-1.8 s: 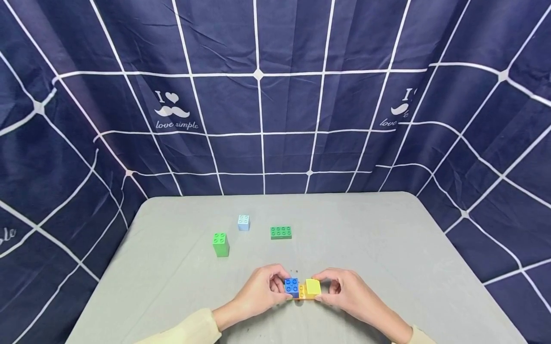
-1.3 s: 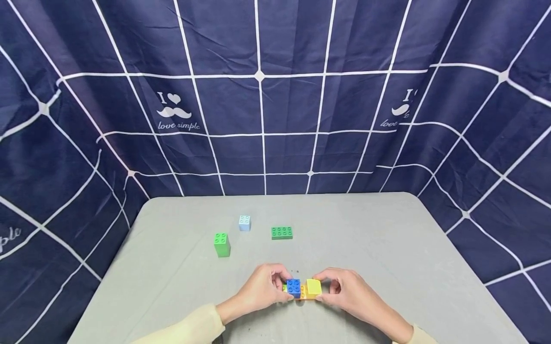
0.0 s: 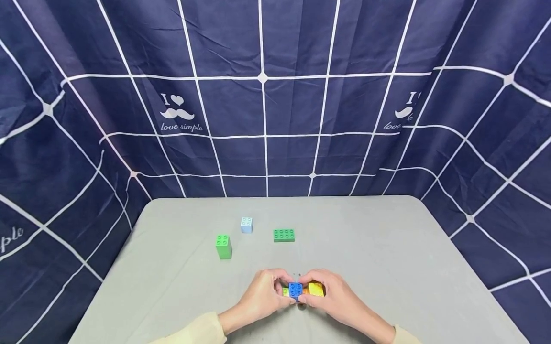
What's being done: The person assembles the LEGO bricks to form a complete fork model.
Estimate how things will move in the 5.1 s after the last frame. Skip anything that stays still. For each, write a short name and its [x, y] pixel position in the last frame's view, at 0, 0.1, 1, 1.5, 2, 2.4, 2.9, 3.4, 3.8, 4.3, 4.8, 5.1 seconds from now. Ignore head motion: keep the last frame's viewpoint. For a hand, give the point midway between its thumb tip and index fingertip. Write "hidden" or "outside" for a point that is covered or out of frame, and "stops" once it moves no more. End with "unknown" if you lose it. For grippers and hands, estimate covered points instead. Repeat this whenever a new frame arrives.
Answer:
light blue square brick: [246, 226] [246, 226] [246, 226] [246, 226] [246, 226] [246, 226] [246, 226] [246, 223] [247, 224] [248, 225] [255, 226] [260, 229]
left hand: [304, 298] [304, 298] [291, 280] [272, 253] [263, 241] [258, 234] [255, 226] [253, 223] [254, 223] [257, 225] [264, 227] [269, 232]

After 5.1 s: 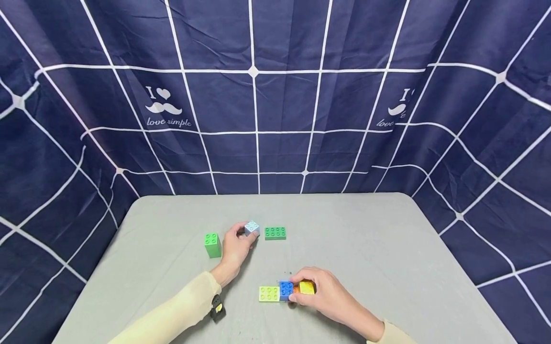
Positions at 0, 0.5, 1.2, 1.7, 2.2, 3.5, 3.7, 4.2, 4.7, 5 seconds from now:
light blue square brick: [251, 228] [256, 233] [257, 249] [254, 254] [258, 269] [266, 289] stops
left hand: [261, 230] [265, 237] [264, 253] [262, 259] [266, 273] [275, 295] [274, 297] [275, 299] [275, 296] [275, 295]

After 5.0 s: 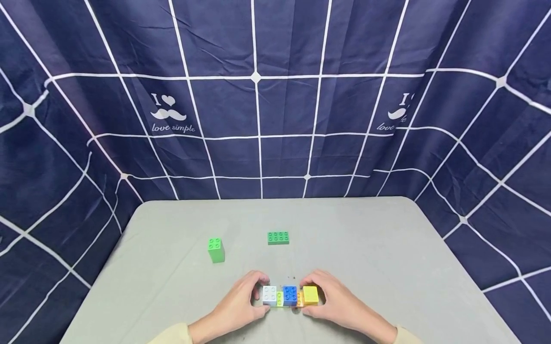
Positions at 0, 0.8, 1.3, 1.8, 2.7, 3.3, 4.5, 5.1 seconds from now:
dark blue square brick: [290, 294] [290, 294] [290, 283] [285, 261] [279, 236] [278, 231] stops
yellow brick with orange plate: [309, 296] [309, 295] [308, 283] [303, 262] [296, 236] [294, 230] stops
lime green flat plate: [279, 298] [279, 299] [279, 288] [274, 268] [271, 242] [270, 236] stops
light blue square brick: [269, 295] [270, 295] [269, 282] [266, 260] [262, 237] [261, 232] stops
left hand: [278, 299] [278, 304] [277, 291] [273, 269] [275, 246] [276, 238] stops
right hand: [307, 302] [313, 306] [313, 292] [310, 271] [301, 242] [299, 235] [286, 229] [287, 230]

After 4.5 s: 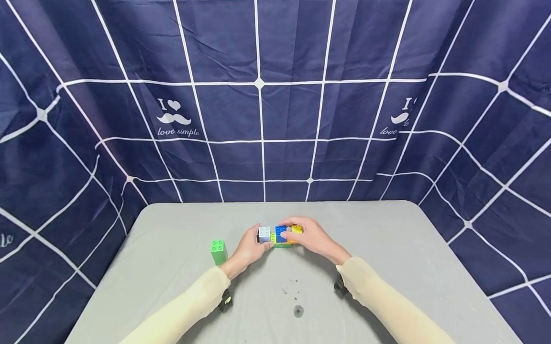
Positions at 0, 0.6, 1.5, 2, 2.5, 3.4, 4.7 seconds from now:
left hand: [278, 239] [279, 240] [275, 241] [269, 250] [259, 265] [226, 275] [229, 256]

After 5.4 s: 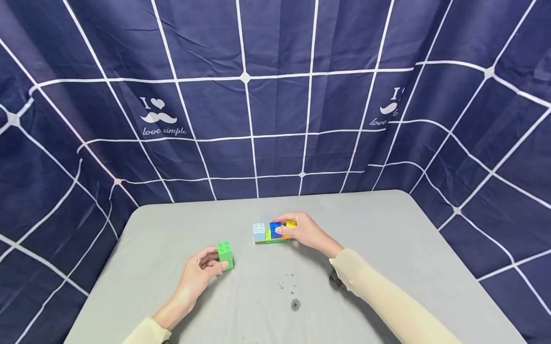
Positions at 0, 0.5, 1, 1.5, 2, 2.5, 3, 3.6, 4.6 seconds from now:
tall bright green brick: [226, 254] [245, 263] [263, 267] [275, 270] [279, 272] stops
left hand: [231, 259] [252, 267] [270, 272] [282, 275] [286, 276] [284, 278] [266, 267] [258, 245] [271, 241]
right hand: [282, 227] [283, 227] [283, 227] [282, 228] [282, 227] [282, 228] [282, 227] [297, 236] [293, 241]

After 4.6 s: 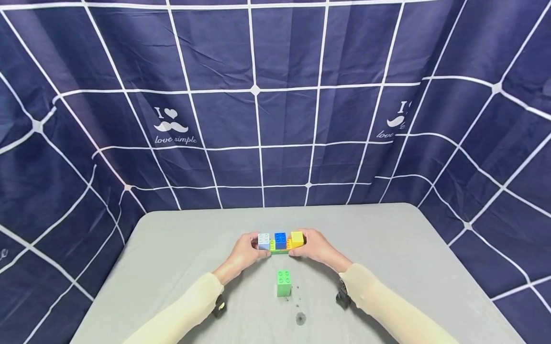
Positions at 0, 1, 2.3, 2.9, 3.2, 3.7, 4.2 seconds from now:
dark blue square brick: [281, 241] [280, 242] [285, 255] [284, 261] stops
yellow brick with orange plate: [296, 240] [297, 243] [304, 255] [304, 261] [304, 261] stops
lime green flat plate: [272, 246] [271, 249] [274, 263] [273, 269] stops
light blue square brick: [263, 241] [262, 244] [264, 255] [263, 262] stops
dark green flat plate: [281, 252] [281, 257] [283, 273] [282, 279] stops
left hand: [277, 251] [280, 255] [284, 270] [289, 277] stops
right hand: [299, 251] [299, 254] [301, 268] [301, 274] stops

